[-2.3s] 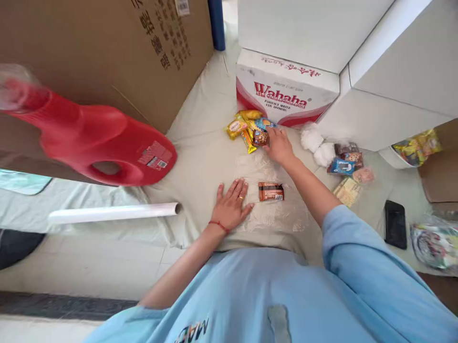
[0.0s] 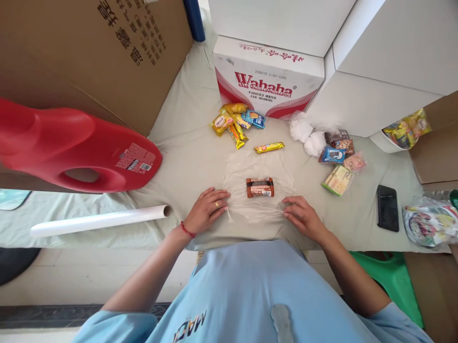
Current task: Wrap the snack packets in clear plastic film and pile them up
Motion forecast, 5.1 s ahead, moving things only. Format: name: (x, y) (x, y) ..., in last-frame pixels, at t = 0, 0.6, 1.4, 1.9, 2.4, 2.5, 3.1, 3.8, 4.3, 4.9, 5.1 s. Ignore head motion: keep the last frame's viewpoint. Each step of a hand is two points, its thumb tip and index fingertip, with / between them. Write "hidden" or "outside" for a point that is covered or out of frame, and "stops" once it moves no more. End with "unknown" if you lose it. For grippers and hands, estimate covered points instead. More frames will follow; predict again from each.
brown cookie snack packet: (260, 183) (260, 183) (267, 180) stops
orange-brown snack packet: (260, 191) (260, 191) (267, 187) (270, 187) stops
clear plastic film sheet: (258, 194) (253, 182) (260, 175) (259, 175) (257, 176) (258, 176) (262, 175) stops
left hand: (225, 206)/(228, 207) (206, 183)/(207, 179) (260, 190)/(269, 185) (261, 192)/(270, 185) stops
right hand: (286, 214)/(283, 214) (278, 182)/(283, 189) (276, 157)/(274, 157) (259, 158)/(261, 158) (261, 165)/(262, 166) (264, 165)/(264, 166) (262, 157)/(260, 145) (258, 165)/(262, 161) (270, 157)/(269, 154) (257, 165)/(259, 161) (259, 165)/(262, 166)

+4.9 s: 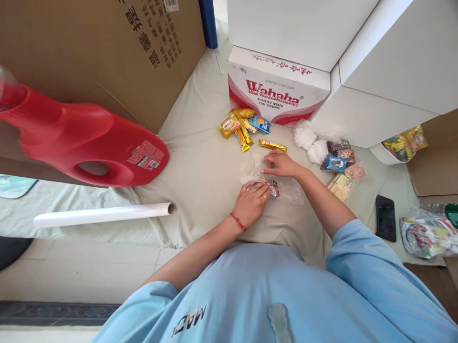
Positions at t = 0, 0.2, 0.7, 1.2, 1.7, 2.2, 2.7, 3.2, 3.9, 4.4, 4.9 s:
brown cookie snack packet: (273, 184) (274, 185) (268, 186) (262, 187) (258, 188) (257, 187) (257, 187) (257, 187) (257, 188) (253, 187) (252, 189)
orange-brown snack packet: (275, 191) (275, 191) (268, 192) (262, 193) (256, 194) (257, 194) (256, 194) (257, 194) (257, 195) (253, 194) (252, 196)
clear plastic film sheet: (270, 182) (269, 182) (263, 183) (260, 185) (257, 188) (257, 189) (254, 189) (254, 188) (256, 191) (252, 194) (253, 196)
left hand: (264, 198)/(274, 190) (264, 198)/(274, 190) (264, 198)/(275, 191) (255, 203)/(269, 199) (234, 180)/(235, 175) (248, 177)/(245, 173) (227, 183)/(225, 181) (239, 184)/(237, 185) (245, 176)/(249, 165) (235, 201)/(237, 202) (235, 200)/(235, 197)
right hand: (262, 169)/(263, 166) (263, 169)/(266, 170) (268, 186)/(268, 191) (267, 196)/(261, 195) (265, 197)/(253, 195) (266, 196)/(256, 195) (267, 195)/(256, 196) (267, 194)/(259, 192) (263, 195)/(251, 195) (264, 197)/(253, 198) (263, 199)/(251, 199)

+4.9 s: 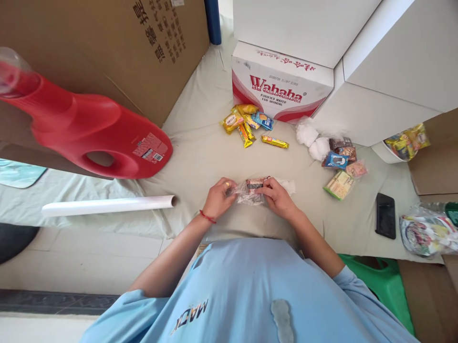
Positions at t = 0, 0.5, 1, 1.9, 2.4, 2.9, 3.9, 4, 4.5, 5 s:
brown cookie snack packet: (254, 184) (257, 182) (258, 182) (249, 181) (251, 184) (280, 180) (326, 174) stops
clear plastic film sheet: (255, 191) (257, 185) (261, 186) (248, 182) (251, 184) (280, 180) (326, 174) stops
clear plastic film sheet: hidden hidden hidden hidden hidden (333, 131) (333, 130) (332, 129) (292, 151) (249, 194)
crumpled ball of plastic film: (319, 148) (319, 148) (319, 148) (319, 148) (319, 148) (319, 148) (319, 148) (319, 148) (319, 148) (307, 153)
left hand: (237, 194)/(237, 191) (253, 191)/(261, 182) (254, 199)/(260, 182) (244, 200)/(253, 192) (248, 177)/(251, 181) (231, 191)/(234, 192) (219, 206)/(223, 205) (219, 206)/(223, 205) (246, 186)/(248, 190) (252, 189)/(251, 186)
right hand: (265, 193)/(253, 193) (266, 195)/(256, 190) (275, 194)/(277, 193) (254, 177)/(251, 178) (247, 190)/(250, 181) unknown

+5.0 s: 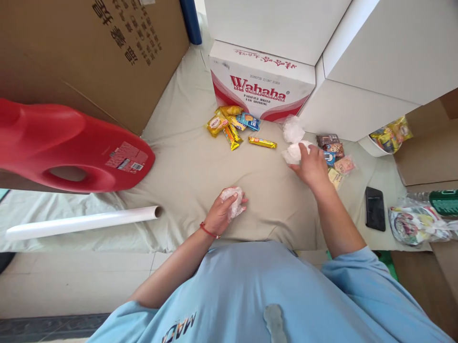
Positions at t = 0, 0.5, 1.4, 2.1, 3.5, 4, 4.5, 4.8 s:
clear plastic film sheet: (233, 200) (230, 201) (251, 208) (250, 235) (246, 219) (258, 217) (257, 226) (261, 216)
crumpled ball of plastic film: (295, 152) (278, 128) (284, 137) stops
crumpled ball of plastic film: (293, 130) (280, 114) (269, 120) stops
left hand: (239, 193)/(239, 190) (212, 186)/(233, 183) (250, 213)/(241, 204) (238, 224)/(233, 214) (221, 212)/(218, 212) (229, 225)/(231, 224) (251, 202)/(249, 195) (247, 192)/(246, 192)
right hand: (288, 164)/(295, 149) (282, 143)/(282, 130) (256, 206)/(256, 204) (263, 229)/(263, 227) (272, 208)/(271, 207) (295, 212)/(295, 203) (260, 231)/(250, 229) (283, 232)/(275, 223)

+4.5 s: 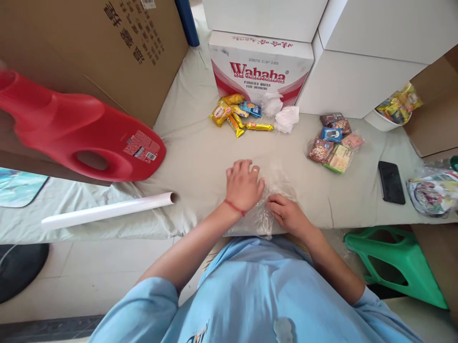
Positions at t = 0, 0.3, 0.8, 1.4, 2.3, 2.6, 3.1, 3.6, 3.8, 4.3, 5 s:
clear plastic film sheet: (270, 195) (273, 189) (270, 182) (266, 180) (260, 185) stops
long yellow snack bar: (259, 127) (259, 127) (259, 127) (259, 127) (259, 127) (259, 127) (257, 127) (239, 113) (233, 116) (260, 177) (249, 184)
long yellow snack bar: (235, 125) (235, 125) (235, 125) (235, 125) (235, 125) (235, 125) (235, 125) (234, 125) (231, 120) (260, 182) (249, 191)
left hand: (261, 181)/(259, 175) (256, 174)/(255, 175) (246, 188)/(246, 180) (235, 191)/(237, 179) (249, 204)/(243, 179) (247, 201)/(240, 179) (245, 199)/(239, 179) stops
right hand: (273, 209)/(263, 209) (296, 208)/(287, 200) (291, 180)/(292, 174) (299, 169)/(298, 161) (278, 186)/(271, 173) (278, 195)/(273, 180) (266, 137)/(263, 130) (239, 117)/(244, 115) (234, 127)/(238, 117) (267, 182)/(255, 170) (248, 193)/(245, 175)

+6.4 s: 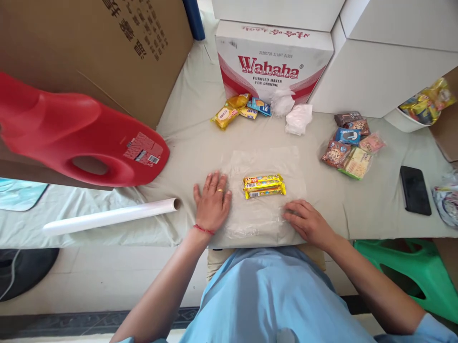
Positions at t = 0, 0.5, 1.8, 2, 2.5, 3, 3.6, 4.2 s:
clear plastic film sheet: (263, 194) (258, 185) (267, 178) (268, 176) (266, 176) (264, 175) stops
left hand: (227, 192)/(226, 176) (236, 225)/(240, 216) (238, 177)/(239, 168) (240, 175)/(235, 160) (234, 177)/(234, 177) (232, 180)/(232, 183) (236, 176)/(231, 168) (234, 172)/(221, 151)
right hand: (290, 221)/(281, 219) (284, 181)/(280, 184) (264, 158)/(260, 152) (272, 159)/(254, 150) (248, 156)/(248, 158) (269, 162)/(250, 156) (231, 155)/(235, 158) (258, 161)/(253, 152)

